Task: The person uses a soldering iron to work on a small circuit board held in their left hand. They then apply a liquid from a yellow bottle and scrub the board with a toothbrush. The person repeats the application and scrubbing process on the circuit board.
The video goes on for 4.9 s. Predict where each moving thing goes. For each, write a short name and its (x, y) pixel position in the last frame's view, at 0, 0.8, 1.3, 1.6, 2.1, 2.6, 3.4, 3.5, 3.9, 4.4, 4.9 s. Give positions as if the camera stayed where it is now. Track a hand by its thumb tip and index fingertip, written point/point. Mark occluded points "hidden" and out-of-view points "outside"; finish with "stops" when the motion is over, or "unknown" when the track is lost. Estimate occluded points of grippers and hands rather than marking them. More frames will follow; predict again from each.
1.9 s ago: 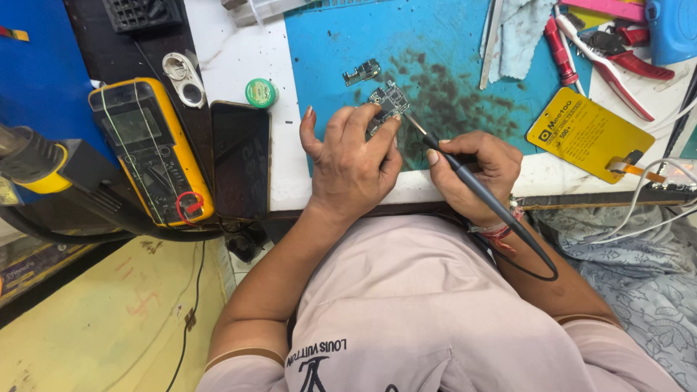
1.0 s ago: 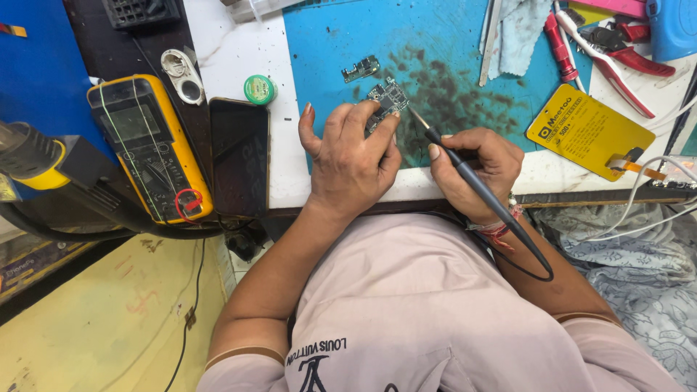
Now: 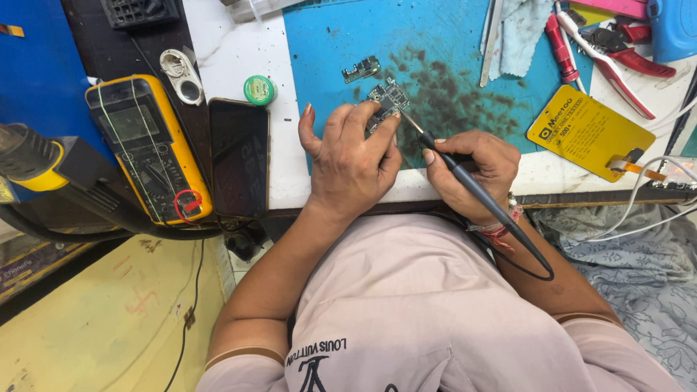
left hand: (394, 141)/(395, 119) (394, 141)/(395, 118) (392, 140)/(390, 118) (391, 140)/(388, 120) (387, 140)/(378, 105) (377, 145)/(361, 102) (384, 146)/(379, 122) stops

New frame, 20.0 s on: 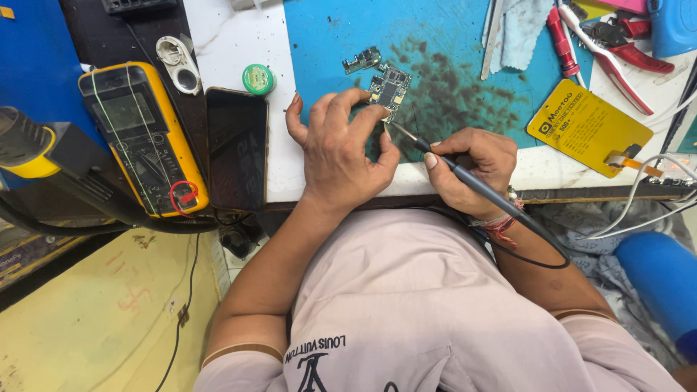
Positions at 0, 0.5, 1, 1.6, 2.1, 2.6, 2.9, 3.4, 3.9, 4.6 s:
dark grey soldering iron: (468, 177) (470, 178) (469, 177) (470, 178) (468, 178) (468, 177) (468, 177) (470, 176) (470, 177) (477, 166)
left hand: (387, 139)/(381, 117) (386, 139)/(381, 118) (386, 140)/(381, 119) (386, 140)/(381, 118) (386, 140)/(382, 117) (387, 139)/(381, 117) (387, 139)/(382, 118) (387, 140)/(382, 118) (387, 140)/(383, 118) (389, 141)/(378, 103)
right hand: (431, 154)/(440, 150) (433, 152)/(443, 149) (434, 151)/(442, 148) (434, 151)/(443, 148) (432, 153)/(442, 149) (433, 151)/(441, 147) (433, 150)/(441, 146) (435, 148)/(443, 146) (434, 152)/(443, 148) (443, 137)/(455, 128)

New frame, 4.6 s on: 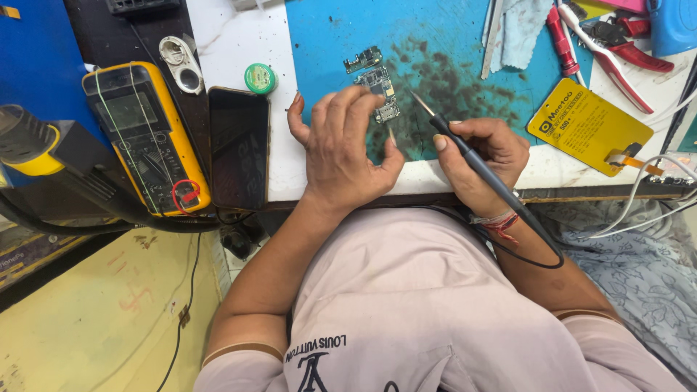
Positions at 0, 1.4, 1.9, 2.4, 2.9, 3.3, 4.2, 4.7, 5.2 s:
left hand: (390, 140)/(379, 102) (391, 138)/(387, 116) (391, 137)/(387, 115) (391, 137)/(388, 115) (391, 137)/(388, 115) (390, 135)/(387, 114) (389, 131)/(377, 87) (397, 137)/(373, 80) (397, 137)/(378, 86)
right hand: (444, 137)/(456, 128) (434, 142)/(445, 138) (435, 141)/(445, 137) (435, 142)/(445, 138) (438, 142)/(448, 139) (439, 139)/(448, 138) (450, 132)/(459, 124) (442, 142)/(454, 137) (436, 142)/(447, 137)

